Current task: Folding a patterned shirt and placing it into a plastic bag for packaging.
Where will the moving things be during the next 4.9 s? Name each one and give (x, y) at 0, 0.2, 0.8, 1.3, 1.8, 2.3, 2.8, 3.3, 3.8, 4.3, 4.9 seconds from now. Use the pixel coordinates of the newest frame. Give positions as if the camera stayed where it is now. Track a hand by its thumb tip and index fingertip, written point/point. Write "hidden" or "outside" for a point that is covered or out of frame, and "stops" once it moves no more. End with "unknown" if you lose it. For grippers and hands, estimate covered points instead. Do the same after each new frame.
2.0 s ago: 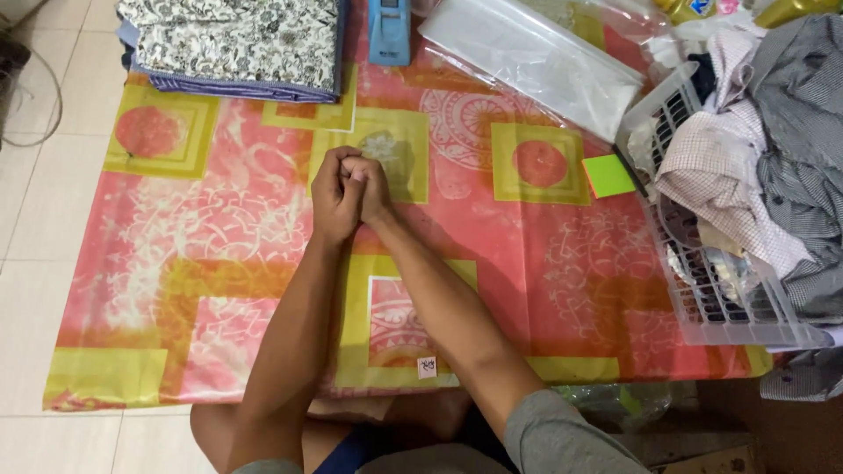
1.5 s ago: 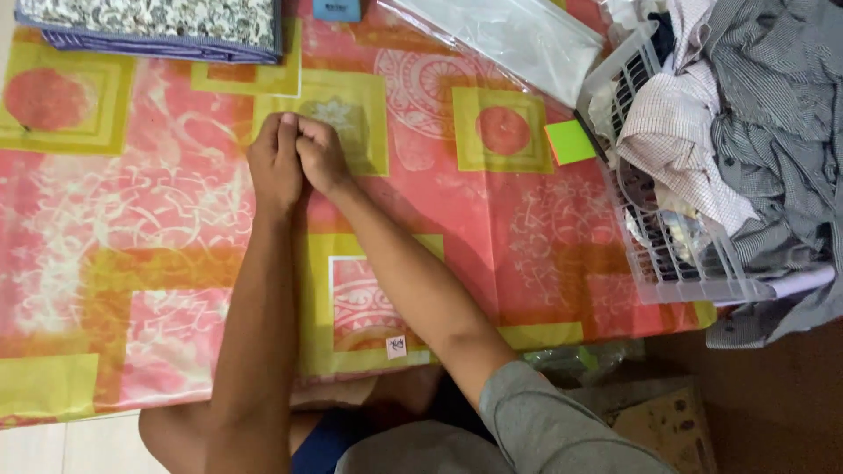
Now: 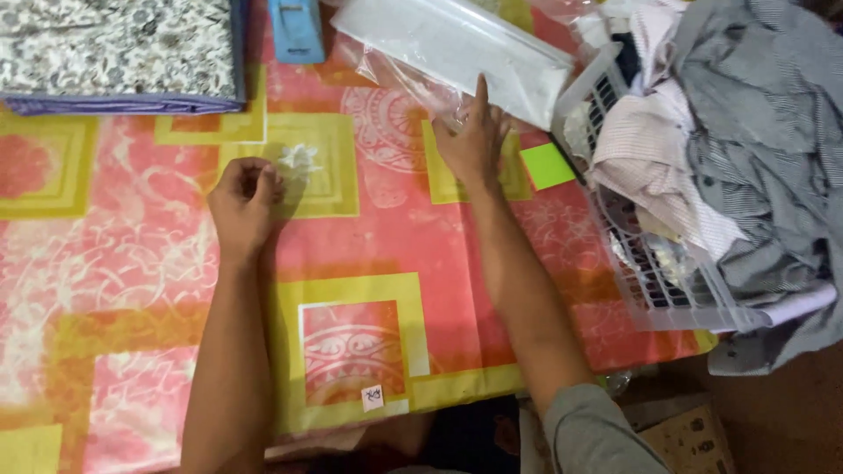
clear plastic bag: (441, 72) (442, 77) (433, 78) (426, 114) (406, 139) (395, 143) (344, 157) (261, 173) (271, 186) (280, 202) (337, 159)
left hand: (267, 167)/(268, 167) (269, 169)/(269, 167) (280, 170)/(279, 164) (375, 212)/(379, 179) (371, 218)/(360, 209) (348, 216)/(347, 227) (169, 200)/(193, 188) (51, 227)/(70, 242) (48, 236)/(84, 254) (78, 219)/(83, 213) (267, 192)/(224, 158)
right hand: (436, 120)/(482, 75) (425, 131)/(431, 129) (422, 99)/(448, 70) (411, 175)/(414, 181) (371, 246)/(366, 239) (452, 121)/(464, 115) (461, 116)/(477, 108) (400, 146)/(427, 153) (447, 137)/(457, 122) (454, 171)/(455, 159) (464, 135)/(458, 143)

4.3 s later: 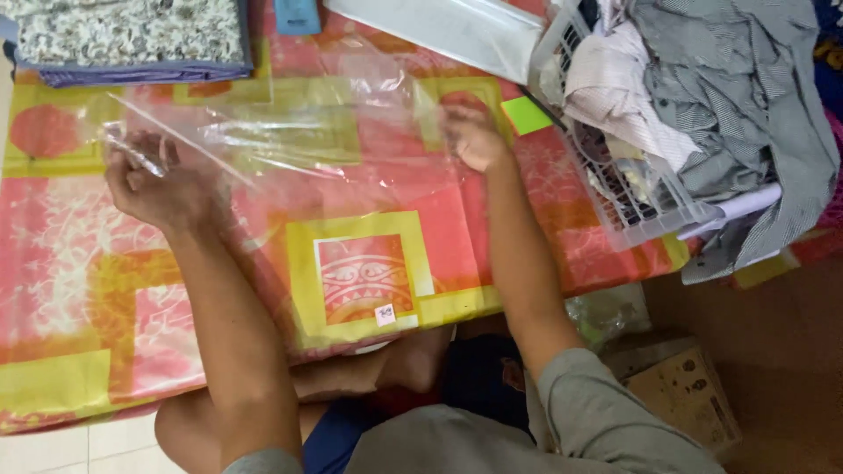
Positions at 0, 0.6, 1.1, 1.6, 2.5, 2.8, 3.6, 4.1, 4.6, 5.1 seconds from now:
clear plastic bag: (290, 138) (334, 104) (324, 97) (333, 116) (292, 155) (292, 158) (299, 149) (291, 132) (280, 141) (242, 194)
left hand: (119, 154)/(122, 150) (276, 136)/(238, 106) (241, 157)/(182, 119) (234, 128)/(196, 97) (113, 185)/(113, 155) (114, 188)/(117, 151) (108, 187)/(118, 146) (101, 176)/(120, 178) (103, 187)/(58, 222) (393, 166)/(383, 124)
right hand: (441, 121)/(440, 110) (447, 86)/(442, 95) (437, 102)/(443, 99) (445, 97)/(439, 113) (438, 108)/(444, 109) (417, 127)/(421, 134) (446, 112)/(444, 106) (451, 100)/(448, 99) (457, 104)/(455, 98) (408, 129)/(417, 132)

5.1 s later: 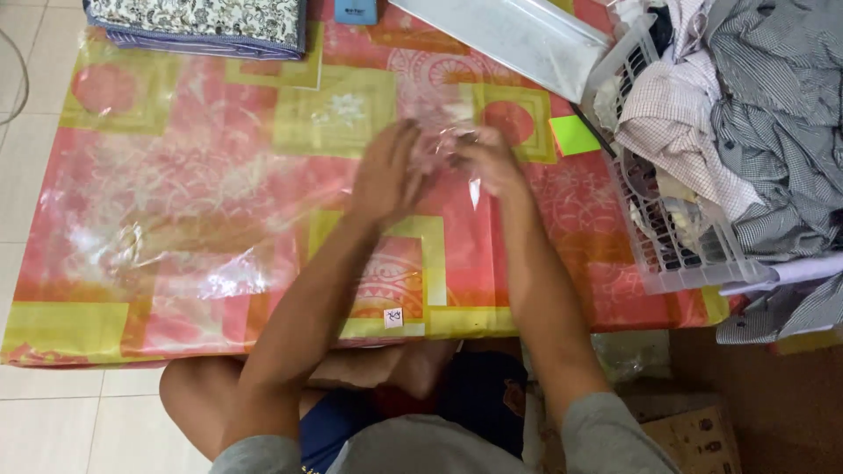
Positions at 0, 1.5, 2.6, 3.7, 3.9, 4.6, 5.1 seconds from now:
clear plastic bag: (270, 178) (276, 162) (342, 166) (382, 123) (359, 132) (403, 121) (385, 124)
left hand: (422, 171)/(418, 128) (317, 119)/(325, 110) (383, 138)/(378, 128) (348, 144)/(342, 103) (360, 137)/(347, 107) (320, 154)/(311, 117) (324, 154)/(322, 147)
right hand: (444, 136)/(453, 140) (427, 136)/(434, 136) (408, 148)/(417, 130) (442, 115)/(467, 97) (411, 152)/(418, 132) (505, 112)/(513, 112) (440, 134)/(447, 130)

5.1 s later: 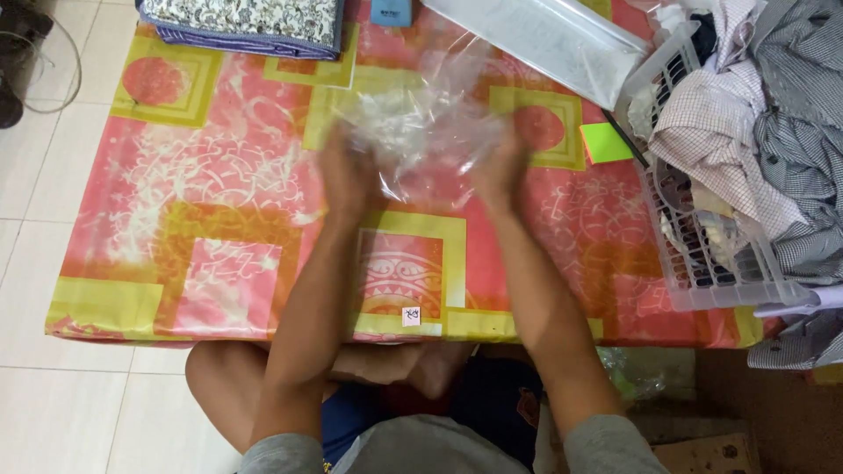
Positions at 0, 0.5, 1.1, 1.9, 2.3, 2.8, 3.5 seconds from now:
left hand: (361, 152)/(359, 146) (406, 162)/(384, 138) (366, 146)/(354, 122) (372, 150)/(361, 121) (343, 145)/(343, 132) (370, 149)/(362, 117) (388, 150)/(369, 127)
right hand: (475, 136)/(482, 133) (436, 146)/(463, 123) (467, 137)/(479, 109) (453, 151)/(466, 131) (479, 142)/(491, 123) (468, 148)/(490, 121) (458, 146)/(479, 119)

